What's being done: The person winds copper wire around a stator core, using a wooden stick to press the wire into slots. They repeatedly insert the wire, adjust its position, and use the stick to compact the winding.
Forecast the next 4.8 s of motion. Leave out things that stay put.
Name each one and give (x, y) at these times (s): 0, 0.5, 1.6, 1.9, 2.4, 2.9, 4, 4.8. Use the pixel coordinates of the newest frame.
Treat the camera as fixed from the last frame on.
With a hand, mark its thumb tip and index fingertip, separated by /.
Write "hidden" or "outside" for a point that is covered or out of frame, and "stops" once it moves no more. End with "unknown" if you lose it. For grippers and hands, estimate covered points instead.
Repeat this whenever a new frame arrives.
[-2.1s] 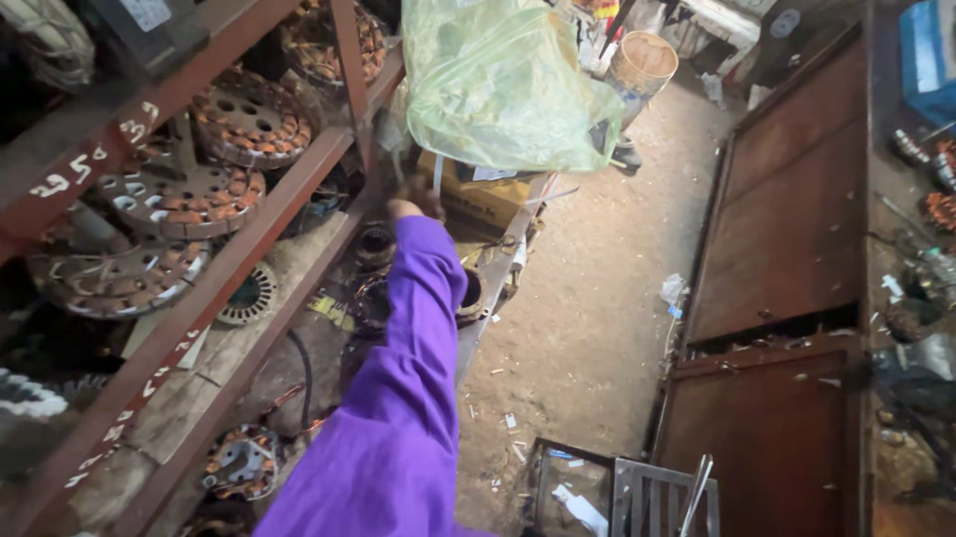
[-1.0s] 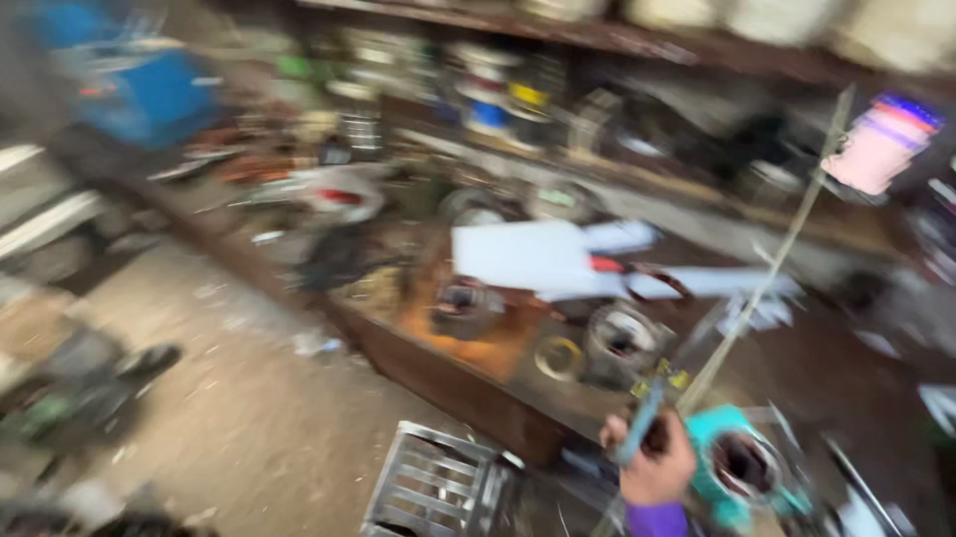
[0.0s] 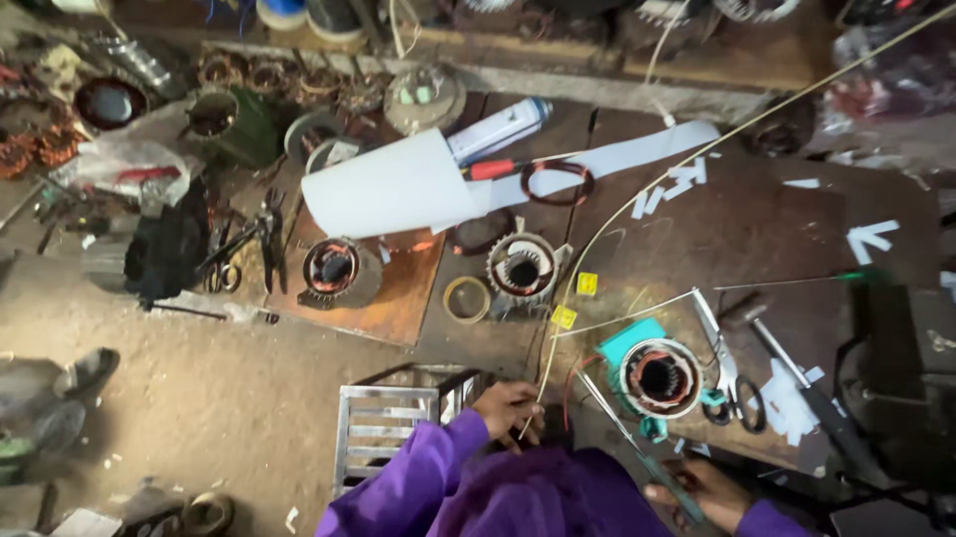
long cream insulation sleeve: (657, 176) (648, 185) (624, 205) (625, 202) (634, 203) (619, 223) (661, 181) (667, 171)
blue-handled scissors: (648, 459) (596, 441) (590, 452) (593, 463) (601, 468) (802, 334) (801, 318) (801, 318)
black-handled steel scissors: (727, 373) (727, 373) (727, 373) (727, 373) (727, 373) (727, 373) (708, 365) (689, 466)
left hand: (537, 407)/(545, 400) (513, 389)/(520, 384) (521, 407)/(527, 404) (525, 413)/(530, 408) (528, 417)/(534, 408) (498, 399)/(493, 389) (523, 386)/(519, 377) (531, 383)/(537, 368)
right hand: (645, 495)/(655, 494) (603, 475)/(626, 475) (610, 490)/(617, 478) (613, 502)/(614, 486) (617, 500)/(620, 481) (760, 358)/(800, 357) (697, 410)/(732, 376) (664, 441)/(672, 460)

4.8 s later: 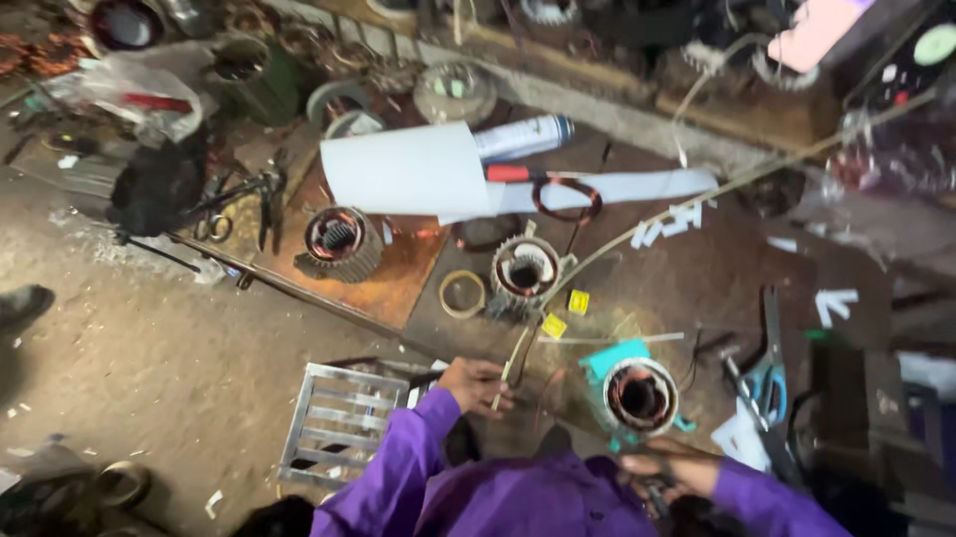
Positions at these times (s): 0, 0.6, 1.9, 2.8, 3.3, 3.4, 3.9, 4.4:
long cream insulation sleeve: (672, 209) (602, 252) (643, 222) (622, 244) (607, 253) (601, 263) stops
black-handled steel scissors: (651, 486) (541, 430) (591, 443) (557, 438) (538, 445) (540, 448) (541, 449) (562, 436)
left hand: (509, 386)/(516, 374) (478, 425)/(484, 402) (493, 386)/(498, 382) (480, 423)/(489, 403) (467, 438)/(476, 411) (467, 439)/(475, 412) (467, 437)/(477, 411) (450, 416)/(456, 402)
right hand: (629, 461)/(631, 482) (536, 458)/(563, 459) (586, 474)/(584, 469) (556, 464)/(582, 465) (536, 467)/(557, 470) (536, 468)/(558, 470) (535, 470)/(556, 471) (565, 478)/(566, 459)

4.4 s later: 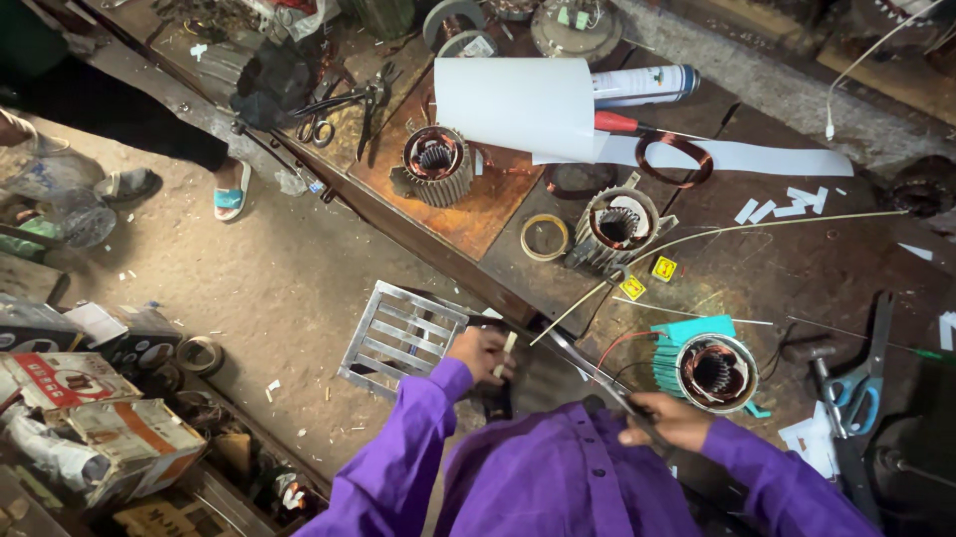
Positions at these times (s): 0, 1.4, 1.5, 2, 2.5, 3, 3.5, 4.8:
long cream insulation sleeve: (702, 234) (721, 256) (714, 254) (712, 253) (729, 250) (792, 241) (733, 258) (733, 258)
black-handled steel scissors: (621, 397) (621, 411) (615, 408) (614, 418) (879, 392) (819, 391) (857, 396) (857, 396)
short cream sleeve piece: hidden hidden hidden hidden hidden hidden (777, 370) (801, 431)
left hand: (511, 354)/(518, 343) (557, 361)/(567, 351) (552, 364)/(561, 352) (544, 367)/(554, 354) (571, 340)/(575, 324) (705, 277)/(698, 275) (779, 400)/(792, 344) (644, 460)/(643, 449)
right hand: (613, 438)/(616, 422) (608, 431)/(622, 440) (601, 430)/(619, 438) (599, 443)/(613, 446) (823, 410)/(852, 424) (759, 414)/(790, 414) (779, 376)/(770, 372) (795, 439)/(786, 431)

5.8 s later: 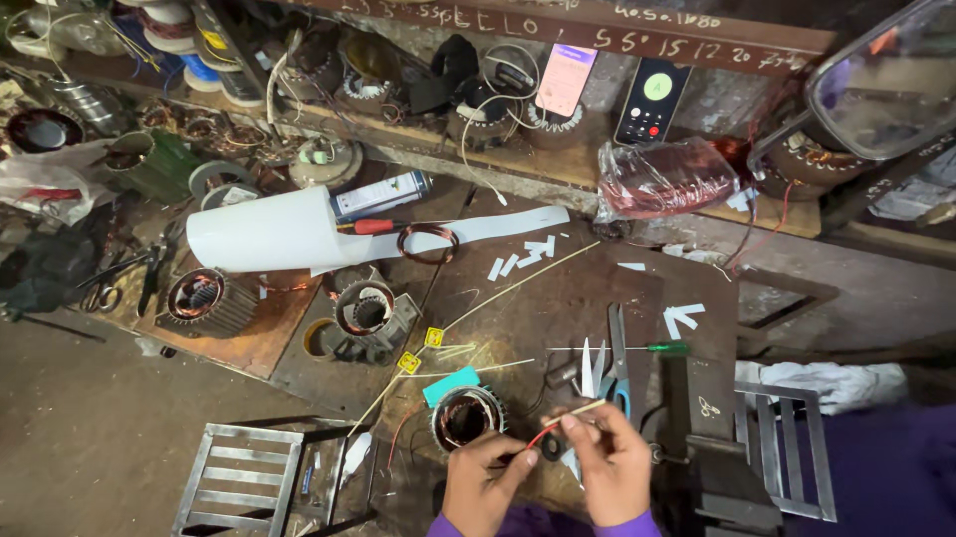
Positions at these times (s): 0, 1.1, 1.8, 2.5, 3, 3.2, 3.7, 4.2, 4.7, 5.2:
short cream sleeve piece: (583, 409) (552, 403) (547, 448) (513, 475) (520, 479) (541, 496) (540, 498) (556, 483) (557, 476) (548, 475)
red lead wire: (539, 436) (519, 442) (518, 465) (556, 516) outside outside outside (642, 505) (534, 473) (526, 474)
left hand: (529, 454)/(524, 450) (515, 456)/(511, 450) (509, 477)/(508, 462) outside/(552, 534) outside/(525, 515) (478, 471)/(475, 461) (509, 472)/(516, 459) (512, 479)/(516, 470) (506, 479)/(510, 472) (509, 480)/(511, 476)
right hand: (570, 421)/(567, 412) (539, 416)/(542, 417) (542, 452)/(542, 458) (533, 474)/(523, 459) (522, 484)/(518, 475) (535, 483)/(526, 482) (527, 484)/(523, 491) (550, 487)/(551, 477) (544, 480)/(549, 472) (535, 479)/(541, 465)

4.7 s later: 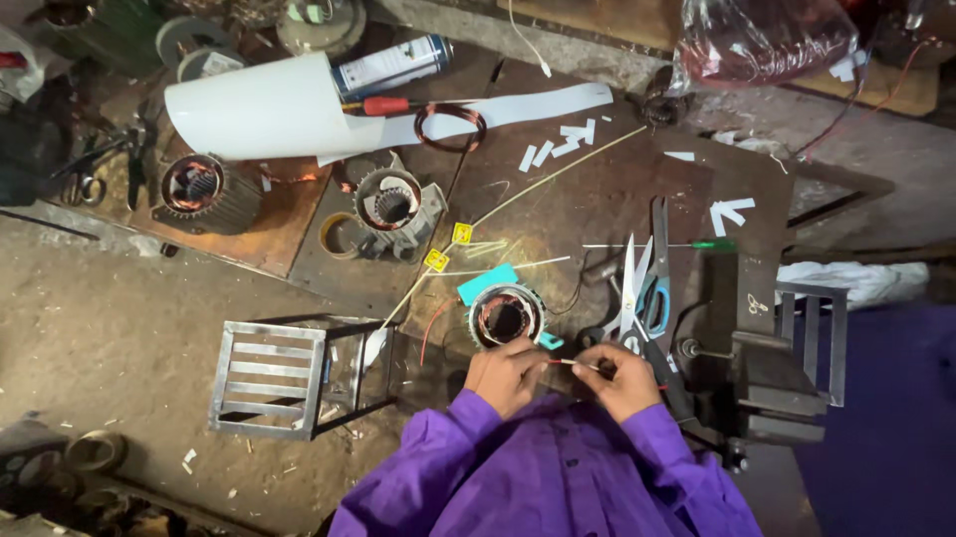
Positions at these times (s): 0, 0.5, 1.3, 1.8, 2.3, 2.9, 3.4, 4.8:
short cream sleeve piece: (587, 365) (583, 365) (587, 365) (588, 369) (574, 368) (568, 361) hidden hidden
red lead wire: (430, 324) (430, 324) (430, 324) (430, 324) (430, 324) (442, 308) (451, 296) (507, 313)
left hand: (542, 368)/(546, 362) (544, 369)/(546, 365) (547, 373)/(548, 368) (543, 371)/(548, 363) (544, 371)/(547, 358) (454, 322)/(443, 303) (444, 307)/(431, 288) (498, 328)/(499, 315)
right hand: (575, 369)/(580, 362) (570, 368)/(576, 355) (572, 368)/(576, 356) (580, 370)/(585, 363) (574, 374)/(578, 362) (591, 352)/(601, 336) (536, 252)/(548, 245) (470, 236)/(452, 211)

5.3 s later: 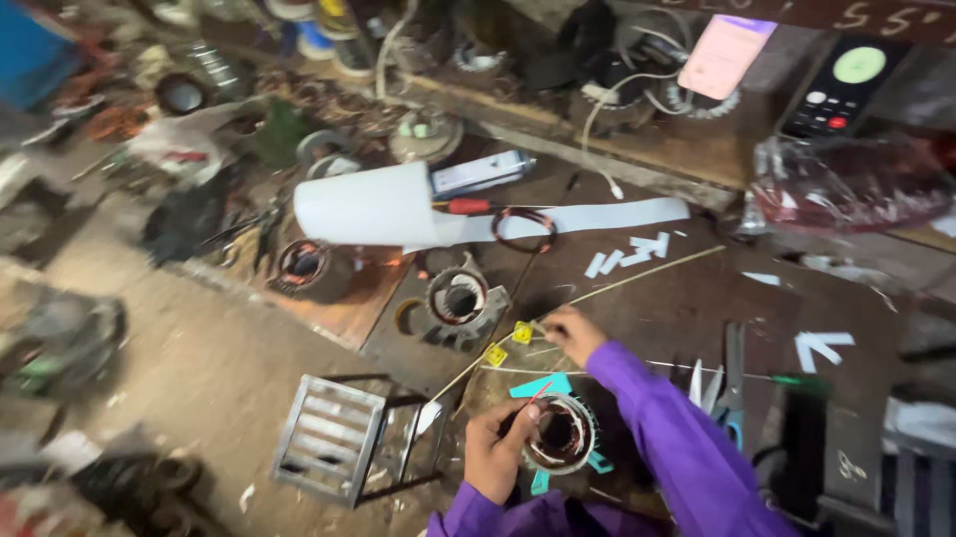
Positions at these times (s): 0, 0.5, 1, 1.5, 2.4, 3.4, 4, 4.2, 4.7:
short cream sleeve piece: (541, 327) (649, 393) (649, 384) (635, 381) (600, 420) (625, 449) (621, 439) (621, 439) (602, 445)
red lead wire: (539, 394) (594, 397) (592, 389) (591, 400) (617, 423) (723, 499) (700, 446) (700, 441) hidden
left hand: (534, 412)/(543, 409) (580, 406)/(586, 412) (578, 404)/(585, 407) (579, 412)/(587, 410) (609, 445)/(591, 383) (583, 435)/(584, 426) (578, 443)/(578, 437) stops
right hand: (535, 335)/(527, 319) (652, 396)/(655, 394) (644, 386)/(650, 390) (633, 389)/(629, 381) (595, 438)/(586, 419) (624, 456)/(625, 444) (616, 443)/(619, 436) (613, 441)/(614, 437) (609, 468)/(624, 450)

